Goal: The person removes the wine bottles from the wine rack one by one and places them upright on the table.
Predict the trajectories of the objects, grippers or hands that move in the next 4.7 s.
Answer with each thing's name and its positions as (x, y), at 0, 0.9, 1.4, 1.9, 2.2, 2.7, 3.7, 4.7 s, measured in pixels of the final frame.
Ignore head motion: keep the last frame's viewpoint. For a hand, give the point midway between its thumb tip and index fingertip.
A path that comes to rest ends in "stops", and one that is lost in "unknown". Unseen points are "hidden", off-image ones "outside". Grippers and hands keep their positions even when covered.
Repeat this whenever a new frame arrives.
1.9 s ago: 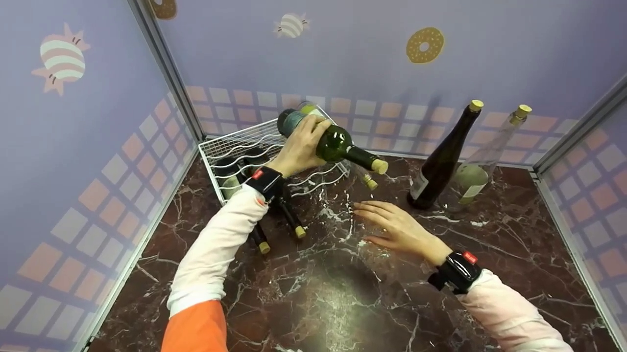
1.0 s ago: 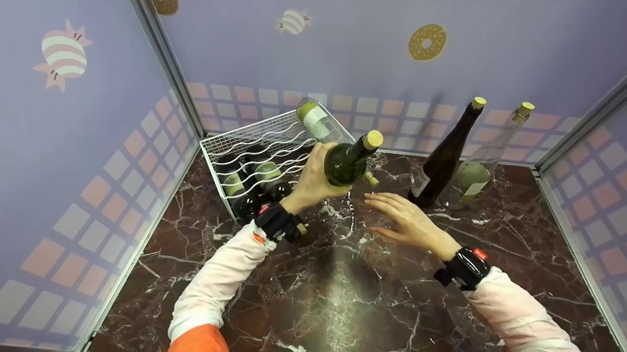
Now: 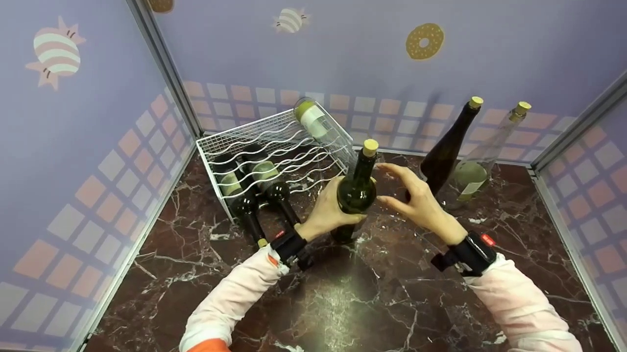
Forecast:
green wine bottle: (355, 197) (373, 217) (375, 218) (380, 221) (401, 216) (444, 209) (482, 206) (485, 206)
left hand: (355, 195) (372, 214) (375, 216) (380, 217) (366, 211) (348, 206) (325, 204) (320, 159)
right hand: (378, 178) (367, 176) (369, 178) (377, 179) (399, 173) (453, 163) (504, 160) (512, 155)

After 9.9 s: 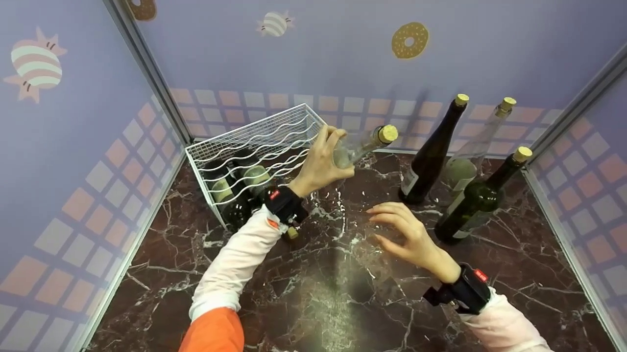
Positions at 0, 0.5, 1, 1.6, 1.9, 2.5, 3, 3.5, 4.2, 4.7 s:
clear wine bottle: (347, 152) (348, 168) (356, 190) (366, 220) (373, 226) (380, 231) (384, 231) (410, 215) (436, 200) (438, 200)
left hand: (346, 148) (350, 165) (356, 193) (368, 221) (375, 227) (383, 232) (387, 230) (379, 226) (367, 231) (365, 234)
right hand: (370, 222) (376, 216) (379, 207) (381, 193) (379, 190) (372, 196) (380, 195) (408, 180) (444, 158) (446, 159)

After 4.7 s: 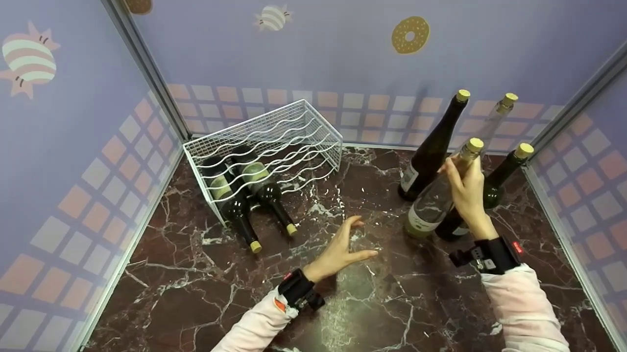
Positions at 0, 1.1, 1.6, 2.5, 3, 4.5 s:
left hand: (364, 231) (360, 231) (327, 198) (201, 169) (201, 174) (201, 177)
right hand: (446, 155) (446, 148) (449, 147) (408, 169) (355, 169) (276, 203)

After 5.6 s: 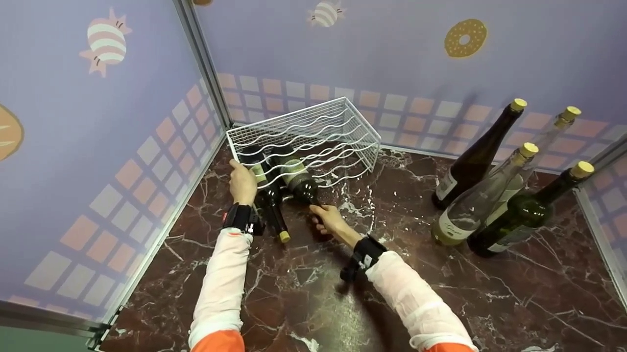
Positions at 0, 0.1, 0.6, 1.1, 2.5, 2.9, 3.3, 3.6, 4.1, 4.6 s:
dark wine bottle with pale green label: (299, 181) (302, 182) (312, 191) (327, 201) (360, 218) (363, 214) (368, 218) (370, 222) (377, 227) (385, 225)
left hand: (239, 163) (239, 163) (239, 163) (239, 163) (241, 164) (249, 152) (290, 154) (343, 189) (374, 224) (381, 222)
right hand: (309, 207) (312, 208) (328, 213) (348, 223) (398, 234) (401, 231) (403, 229) (412, 232) (417, 234) (422, 228)

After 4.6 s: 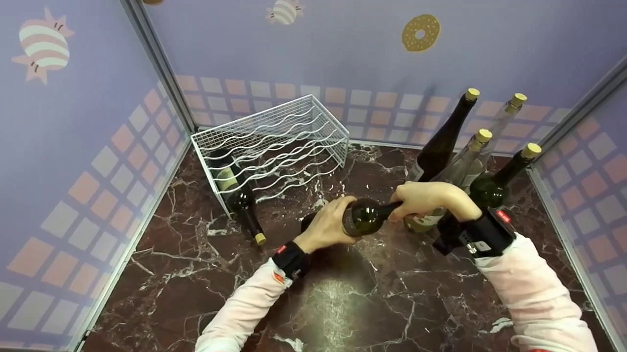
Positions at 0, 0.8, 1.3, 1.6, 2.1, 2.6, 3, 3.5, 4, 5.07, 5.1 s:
dark wine bottle with pale green label: (359, 218) (355, 206) (354, 199) (360, 200) (371, 207) (382, 210) (406, 213) (443, 224) (475, 230) (504, 235) (504, 235)
left hand: (355, 215) (350, 205) (352, 200) (359, 201) (371, 206) (379, 209) (377, 210) (367, 206) (360, 206) stops
right hand: (394, 217) (379, 168) (377, 158) (365, 159) (367, 164) (384, 168) (410, 171) (453, 180) (492, 189) (526, 195) (526, 195)

